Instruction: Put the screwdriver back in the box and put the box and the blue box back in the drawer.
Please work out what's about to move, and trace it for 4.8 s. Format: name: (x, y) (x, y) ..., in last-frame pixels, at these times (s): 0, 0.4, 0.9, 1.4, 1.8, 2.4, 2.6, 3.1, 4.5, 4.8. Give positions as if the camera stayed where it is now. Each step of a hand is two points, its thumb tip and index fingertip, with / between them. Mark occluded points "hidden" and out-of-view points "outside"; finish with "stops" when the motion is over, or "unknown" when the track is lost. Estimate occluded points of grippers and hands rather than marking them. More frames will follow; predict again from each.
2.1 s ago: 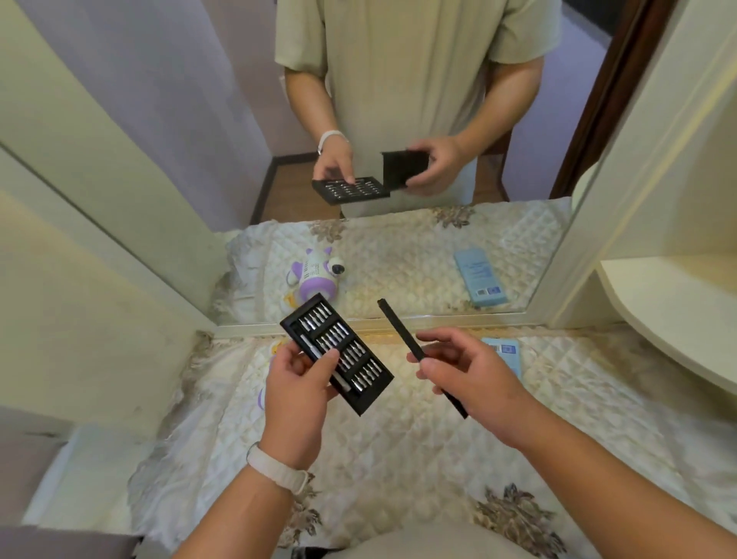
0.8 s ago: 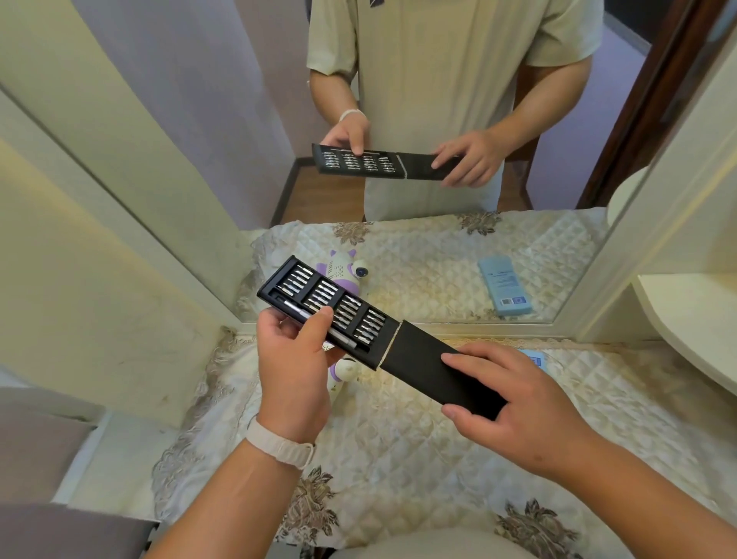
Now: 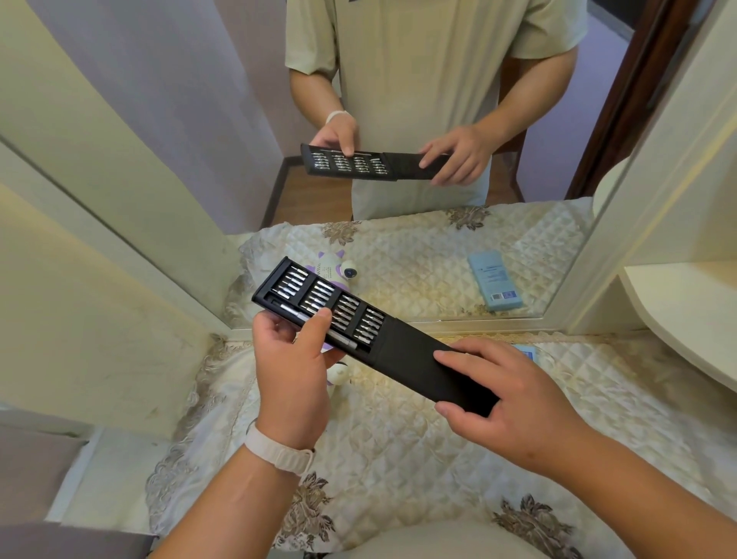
black screwdriver bit tray: (322, 308) (334, 309) (352, 322) (364, 332) (364, 361) (353, 358) hidden hidden hidden hidden
black screwdriver case sleeve: (433, 367) (440, 365) (442, 366) (444, 363) (452, 363) (434, 367) (419, 373) (428, 366) (436, 385) (399, 401)
light blue cardboard box: (526, 353) (526, 353) (526, 353) (526, 353) (526, 353) (526, 353) (526, 353) (526, 353) (512, 375) (475, 382)
left hand: (323, 309)/(305, 302) (335, 315)/(316, 300) (363, 331)/(345, 310) (362, 333)/(347, 317) (361, 338)/(352, 326) (389, 349)/(371, 340) (408, 355)/(386, 338) (417, 367)/(414, 343) (435, 386)/(429, 358) (396, 404)/(392, 372)
right hand: (443, 406)/(434, 354) (447, 403)/(438, 351) (447, 402)/(438, 351) (454, 396)/(445, 346) (462, 394)/(450, 339) (458, 356)/(473, 332) (438, 364)/(452, 329) (448, 371)/(464, 383) (505, 399)/(520, 382) (473, 404)/(481, 381)

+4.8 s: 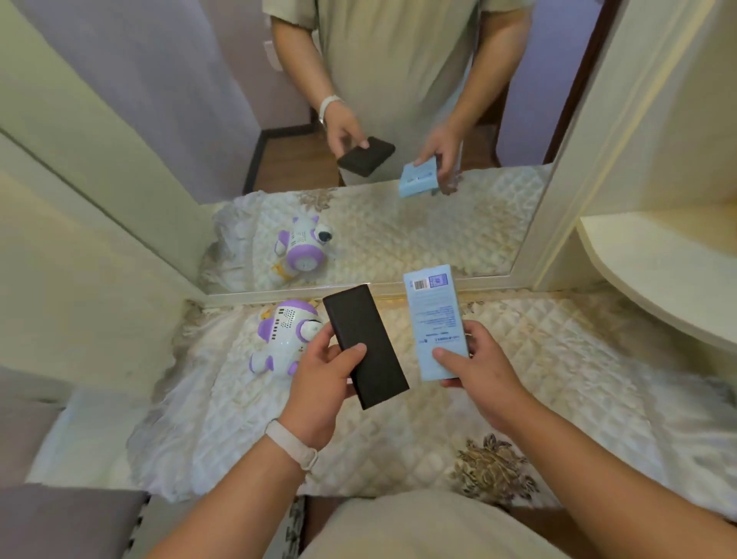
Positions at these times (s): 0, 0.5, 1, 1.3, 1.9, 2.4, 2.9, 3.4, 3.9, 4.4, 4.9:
black screwdriver case sleeve: (366, 346) outside hidden hidden hidden hidden hidden hidden hidden hidden hidden
light blue cardboard box: (435, 323) outside hidden hidden hidden hidden hidden hidden hidden hidden hidden
left hand: (363, 348)/(359, 320) outside unknown
right hand: (437, 349)/(445, 328) (226, 554)/(211, 529) outside unknown

